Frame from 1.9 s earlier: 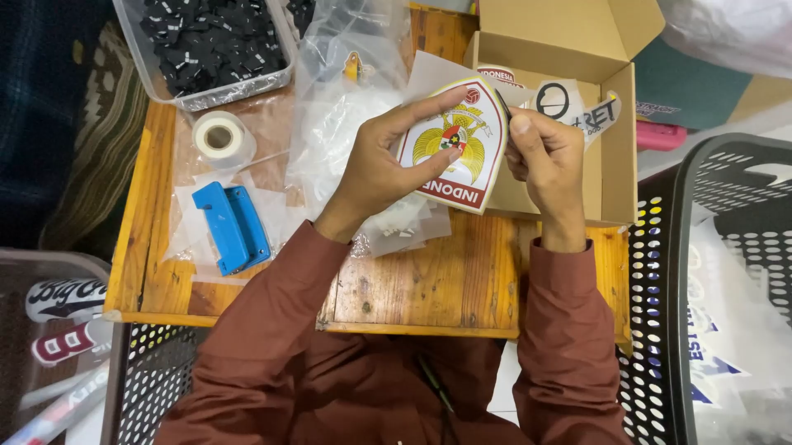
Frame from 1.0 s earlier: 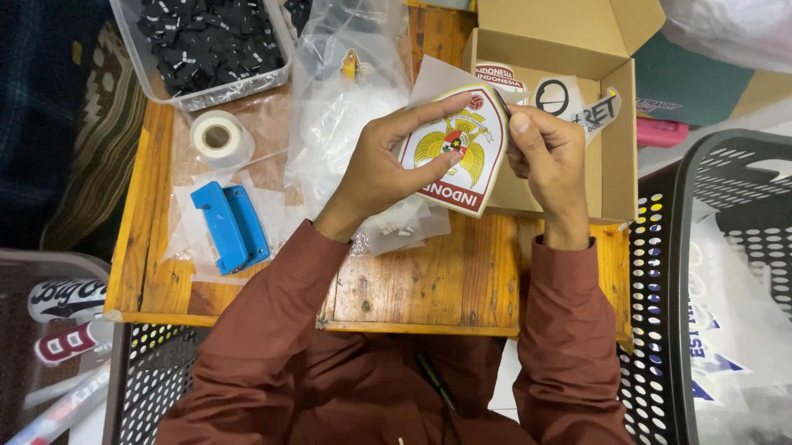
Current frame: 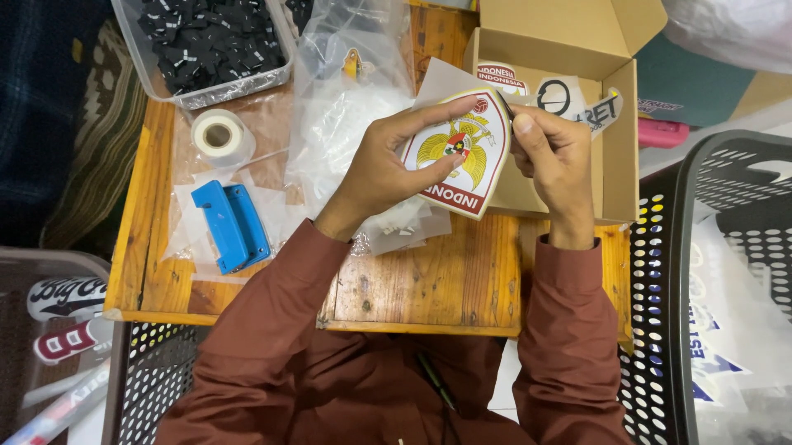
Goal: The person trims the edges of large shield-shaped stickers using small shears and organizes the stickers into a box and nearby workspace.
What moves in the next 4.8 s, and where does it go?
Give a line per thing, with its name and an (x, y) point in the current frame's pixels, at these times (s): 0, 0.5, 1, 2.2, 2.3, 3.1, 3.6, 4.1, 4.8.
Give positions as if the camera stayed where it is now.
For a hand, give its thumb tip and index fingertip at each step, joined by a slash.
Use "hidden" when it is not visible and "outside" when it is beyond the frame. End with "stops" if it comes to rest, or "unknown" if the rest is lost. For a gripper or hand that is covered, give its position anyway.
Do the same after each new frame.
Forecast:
large shield-shaped Indonesia sticker: (458, 150) (458, 150) (460, 151) (460, 154) (460, 154) (459, 157) (447, 135) (396, 82) (413, 99)
small pink-handled shears: (511, 115) (511, 116) (511, 116) (510, 117) (510, 118) (510, 118) (547, 96) (521, 125) (472, 133)
translucent strip of sticker film: hidden hidden hidden hidden hidden hidden hidden (468, 146) (388, 145)
left hand: (465, 161)/(475, 101) (464, 164)/(476, 102) (465, 164)/(477, 104) (463, 163)/(478, 105) (465, 164)/(479, 105) (466, 164)/(482, 106) (449, 146)/(455, 88) (383, 86)/(373, 37) (424, 122)/(414, 86)
right hand: (522, 119)/(498, 109) (523, 119)/(498, 108) (523, 119)/(497, 113) (522, 119)/(497, 113) (522, 118)/(496, 114) (520, 118)/(495, 114) (557, 100)/(519, 106) (486, 142)/(506, 144) (405, 145)/(446, 115)

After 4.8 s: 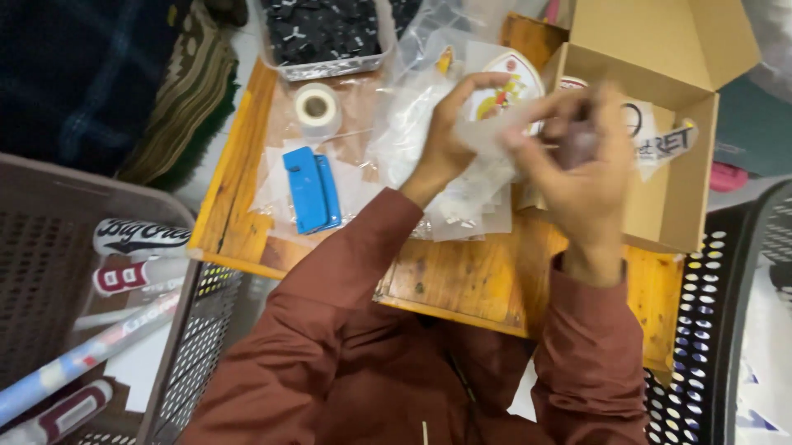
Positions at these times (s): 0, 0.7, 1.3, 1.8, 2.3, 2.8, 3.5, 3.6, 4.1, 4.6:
large shield-shaped Indonesia sticker: (505, 96) (508, 112) (509, 113) (513, 115) (510, 114) (530, 130) (538, 101) (530, 83) (528, 96) (507, 85)
small pink-handled shears: (579, 130) (344, 144) (326, 138) (331, 117) (624, 71) (624, 108) (648, 102) (649, 117) (610, 114) (606, 111)
translucent strip of sticker film: (493, 131) (333, 184) (344, 183) hidden hidden hidden hidden hidden hidden hidden
left hand: (511, 119)/(509, 84) (498, 117)/(510, 86) (499, 120)/(514, 90) (503, 117)/(515, 88) (513, 113)/(486, 41) (526, 127)/(518, 90) (528, 121)/(523, 106) (519, 102)/(519, 97) (521, 81)/(519, 104) (523, 96)/(512, 75)
right hand: (509, 133)/(556, 110) (335, 175)/(340, 161) (335, 159)/(337, 138) (332, 132)/(328, 118) (578, 57)/(603, 67) (572, 106)/(609, 110) (626, 93)/(620, 106) (659, 100)/(628, 102) (575, 113)/(567, 114) (626, 102)/(585, 78)

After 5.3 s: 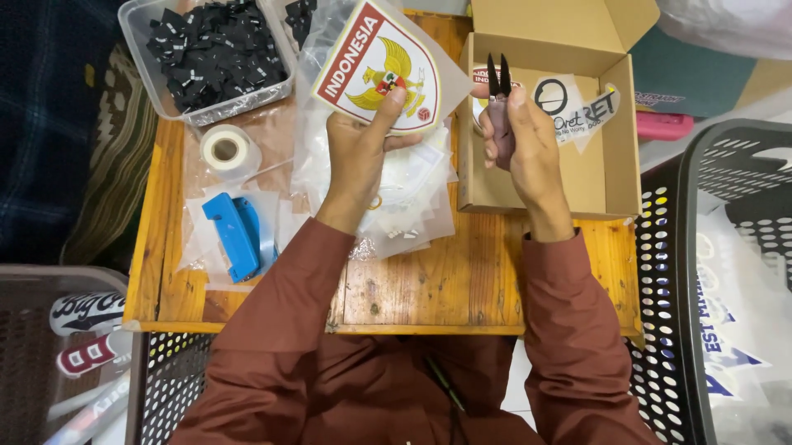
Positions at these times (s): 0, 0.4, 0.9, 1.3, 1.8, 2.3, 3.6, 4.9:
large shield-shaped Indonesia sticker: (381, 74) (381, 76) (374, 74) (357, 76) (360, 84) (378, 100) (386, 109) (385, 110)
small pink-handled shears: (500, 106) (488, 103) (491, 99) (448, 141) (450, 134) stops
left hand: (402, 94)/(400, 75) (401, 94)/(401, 77) (409, 102)/(396, 79) (396, 93)/(395, 94) (404, 97)/(406, 89) (420, 115)/(402, 94) (425, 128)/(398, 97) (427, 132)/(397, 98)
right hand: (517, 90)/(472, 96) (475, 105)/(485, 78) (489, 108)/(482, 88) (448, 128)/(429, 129) (455, 125)/(428, 123) (463, 130)/(435, 123) (466, 128)/(438, 121) (464, 127)/(440, 115)

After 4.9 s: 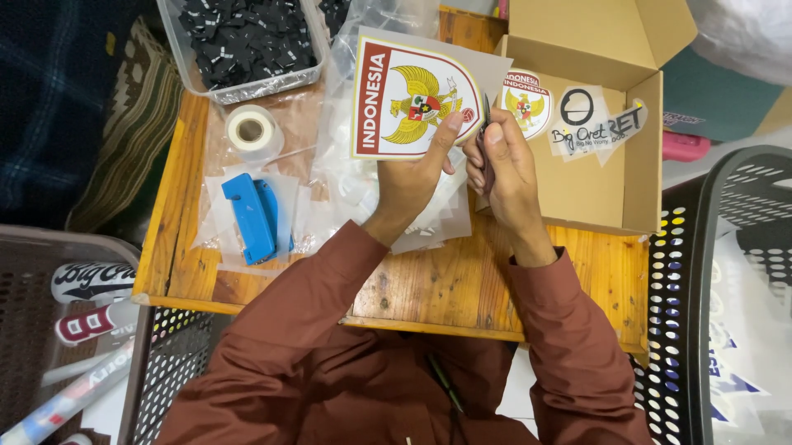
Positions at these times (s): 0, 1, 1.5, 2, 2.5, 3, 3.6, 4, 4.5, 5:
small pink-handled shears: (484, 135) (483, 132) (483, 132) (489, 123) (491, 120) (493, 118) (493, 118) stops
left hand: (456, 129)/(428, 93) (457, 126)/(426, 89) (459, 127)/(430, 90) (464, 130)/(436, 89) (464, 132)/(440, 94) (466, 130)/(448, 100) (465, 131)/(450, 103) (469, 134)/(450, 100) (471, 135)/(462, 110) (472, 131)/(463, 113)
right hand: (496, 128)/(471, 114) (495, 126)/(470, 116) (495, 126)/(471, 115) (500, 124)/(478, 116) (504, 123)/(482, 120) (504, 123)/(484, 119) (503, 123)/(485, 124) (505, 122)/(486, 126) stops

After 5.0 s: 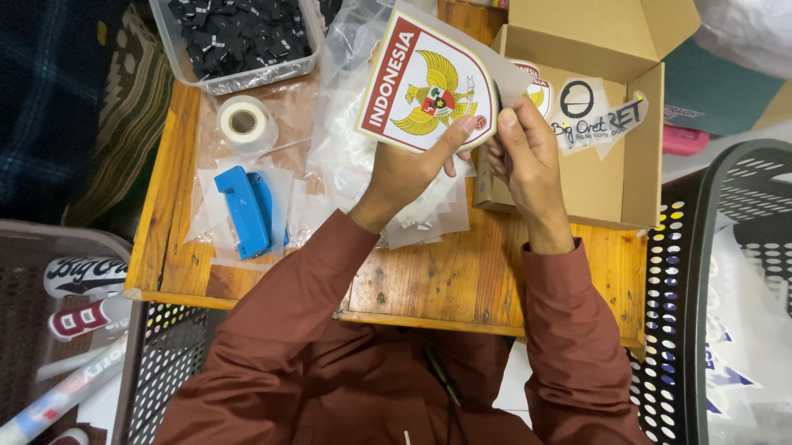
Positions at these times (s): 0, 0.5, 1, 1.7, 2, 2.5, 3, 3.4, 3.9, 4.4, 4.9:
large shield-shaped Indonesia sticker: (428, 93) (436, 94) (436, 93) (438, 95) (430, 81) (411, 73) (449, 95) (450, 99) stops
small pink-handled shears: (499, 106) (504, 105) (503, 105) (505, 106) (497, 106) (520, 135) (512, 127) (514, 125) (514, 123) stops
left hand: (472, 124)/(464, 105) (478, 132)/(467, 110) (477, 133)/(469, 107) (479, 140)/(468, 105) (454, 102)/(434, 69) (434, 87)/(426, 69) (473, 117)/(456, 93) (477, 129)/(468, 104) (479, 132)/(472, 108) (479, 131)/(469, 107) (484, 140)/(474, 106)
right hand: (506, 111)/(492, 122) (513, 112)/(491, 90) (510, 113)/(491, 91) (513, 110)/(492, 93) (502, 112)/(482, 89) (529, 122)/(503, 120) (521, 111)/(493, 108) (522, 112)/(503, 122) (523, 110)/(504, 118) (522, 113)/(502, 114) (525, 112)/(509, 122)

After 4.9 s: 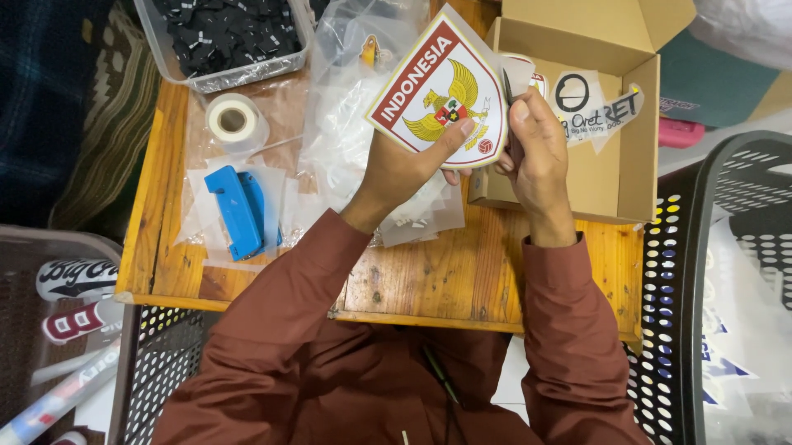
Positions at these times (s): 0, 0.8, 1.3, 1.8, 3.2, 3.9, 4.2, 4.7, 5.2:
large shield-shaped Indonesia sticker: (444, 99) (445, 103) (445, 101) (426, 81) (445, 94) stops
left hand: (477, 136)/(466, 101) (478, 137)/(462, 95) (477, 136)/(460, 94) (447, 97)/(433, 82) (463, 114)/(456, 102) (464, 119)/(456, 95) stops
right hand: (518, 106)/(502, 117) (519, 109)/(496, 101) (519, 111)/(495, 100) (509, 107)/(482, 100) (513, 106)/(499, 111) (512, 109)/(495, 111) (512, 110)/(494, 107) (513, 109)/(496, 109) (512, 111)/(497, 115)

